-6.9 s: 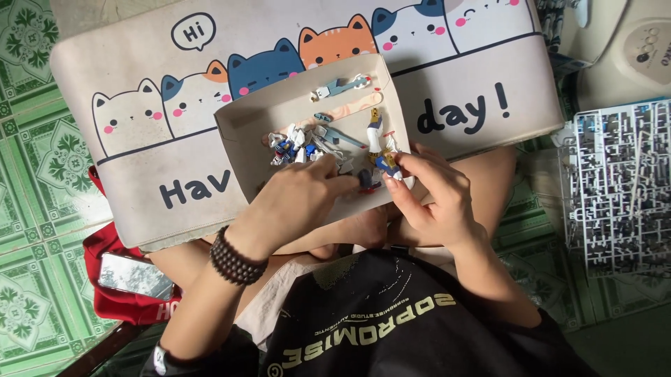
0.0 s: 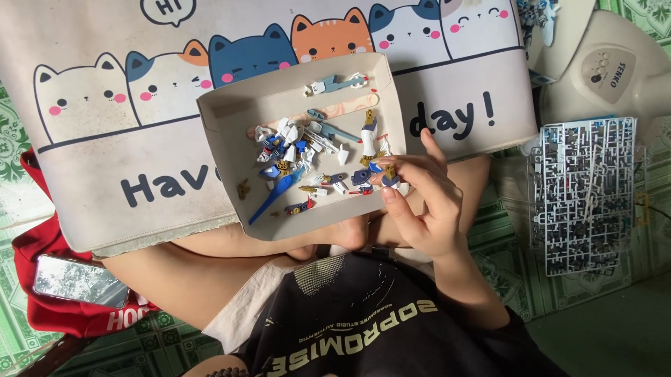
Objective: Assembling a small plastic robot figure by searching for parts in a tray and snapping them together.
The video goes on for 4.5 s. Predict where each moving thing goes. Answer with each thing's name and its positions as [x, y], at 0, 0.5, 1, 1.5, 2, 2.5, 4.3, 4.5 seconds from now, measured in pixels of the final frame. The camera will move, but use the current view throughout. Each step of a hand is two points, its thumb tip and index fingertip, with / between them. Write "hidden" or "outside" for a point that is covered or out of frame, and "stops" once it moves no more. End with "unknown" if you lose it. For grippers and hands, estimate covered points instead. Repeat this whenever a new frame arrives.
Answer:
navy and white robot limb with gold joint: [389, 178] [391, 179] [390, 182] [361, 210] [356, 220] [355, 220] [391, 179] [388, 179]
blue and white robot torso: [277, 142] [277, 142] [280, 145] [302, 196] [314, 216] [315, 218] [249, 125] [249, 125]
right hand: [388, 187]/[386, 169] [385, 192]/[386, 165] [388, 193]/[388, 170] [358, 227]/[361, 200] [351, 235]/[350, 206] [354, 239]/[343, 204] [397, 195]/[388, 180] [393, 196]/[387, 179]

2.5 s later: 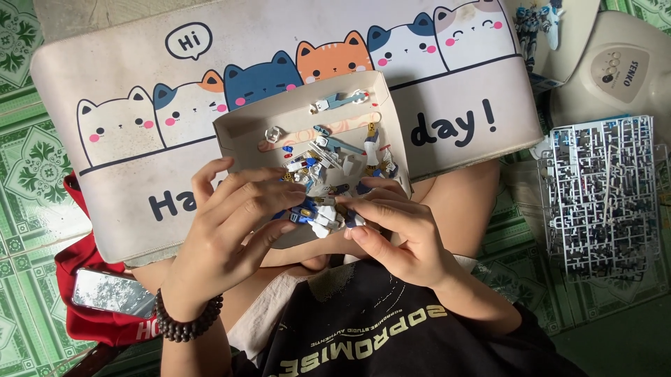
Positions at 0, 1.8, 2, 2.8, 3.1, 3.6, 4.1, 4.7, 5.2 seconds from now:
navy and white robot limb with gold joint: [351, 217] [386, 179] [383, 179] [360, 188] [359, 189] [362, 213] [364, 217] stops
blue and white robot torso: [313, 216] [253, 138] stops
small blue, white and gold robot part: [279, 182] [279, 182] [279, 182] [279, 182] [276, 181] [337, 213] [348, 213] [350, 222] [349, 222]
right hand: [352, 235]/[339, 203] [392, 193]/[384, 181] [388, 194]/[382, 180] [366, 202]/[364, 179] [366, 202]/[362, 183] [370, 228]/[360, 207] [373, 231]/[357, 208] [377, 233]/[363, 209] [380, 233]/[365, 205]

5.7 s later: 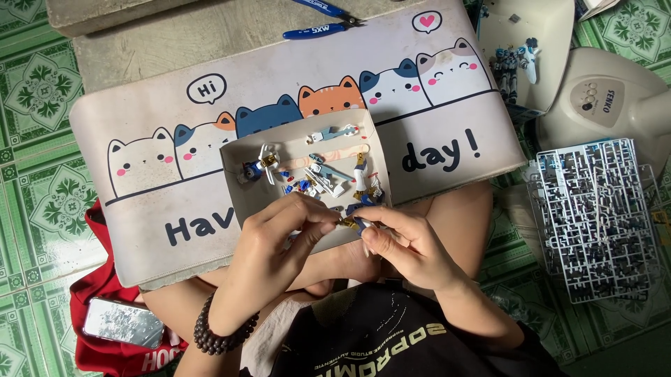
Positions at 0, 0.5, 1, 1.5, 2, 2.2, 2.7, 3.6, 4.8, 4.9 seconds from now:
beige parts tray: [306, 182] [306, 182] [306, 182] [306, 182] [306, 182] [306, 182] [300, 168] [287, 138] [286, 148] [286, 148]
navy and white robot limb with gold joint: [360, 225] [360, 227] [354, 230] [354, 231] [390, 194] [387, 172] [316, 73] [322, 62] [316, 72] [314, 73]
small blue, white and gold robot part: [335, 220] [308, 203] [296, 192] [318, 212] [287, 207] [282, 208] [282, 208] hidden hidden hidden
left hand: [330, 230]/[330, 227] [296, 209]/[308, 199] [283, 197]/[296, 183] [305, 214]/[313, 203] [278, 206]/[277, 193] [263, 195]/[268, 188] [240, 165]/[250, 141] [317, 169]/[335, 159] [276, 131]/[293, 133] [272, 133]/[285, 141]
right hand: [369, 240]/[355, 221] [371, 238]/[355, 222] [365, 243]/[349, 225] [367, 244]/[351, 225] [393, 203]/[380, 190] [385, 179]/[374, 167] [315, 85]/[309, 76] [322, 71]/[319, 58] [320, 78]/[311, 67] [318, 81]/[310, 68]

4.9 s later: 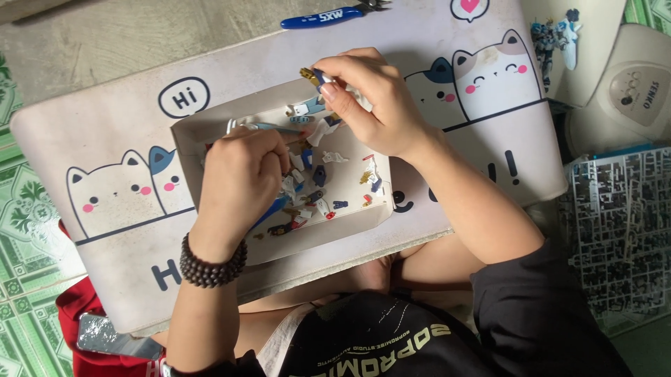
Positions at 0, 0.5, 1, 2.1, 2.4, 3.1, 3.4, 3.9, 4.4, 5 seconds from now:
navy and white robot limb with gold joint: [320, 81] [318, 85] [318, 85] [316, 88] [316, 88] [315, 90] [314, 83] [327, 87] [316, 111] [310, 119]
left hand: [268, 161]/[285, 170] [273, 165]/[290, 178] [261, 158]/[281, 171] [267, 162]/[283, 176] [265, 166]/[282, 177] [267, 170]/[289, 183] [252, 225]/[257, 223] [264, 225]/[255, 226] [285, 122]/[277, 113] [283, 120]/[275, 117]
right hand: [326, 92]/[314, 73] [322, 95]/[310, 75] [322, 95]/[310, 75] [319, 98]/[309, 81] [319, 98]/[309, 79] [319, 99]/[308, 80] [316, 97]/[307, 78] [330, 96]/[313, 81] [323, 120]/[310, 103] [314, 126]/[301, 107]

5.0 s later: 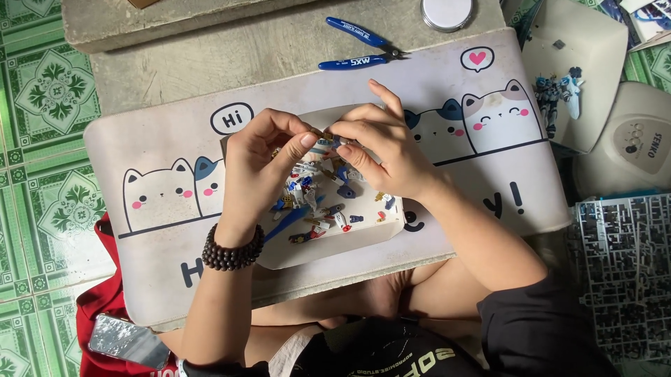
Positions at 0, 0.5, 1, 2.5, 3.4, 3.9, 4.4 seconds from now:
tiny gold connector piece: [320, 135] [321, 139] [322, 143] [326, 147] [321, 134] [320, 137] [321, 142]
left hand: [315, 138]/[308, 135] [317, 139]/[313, 144] [319, 142]/[315, 147] [327, 146]/[321, 152] [313, 139]/[315, 135] [314, 136]/[316, 134] [311, 140]/[321, 139]

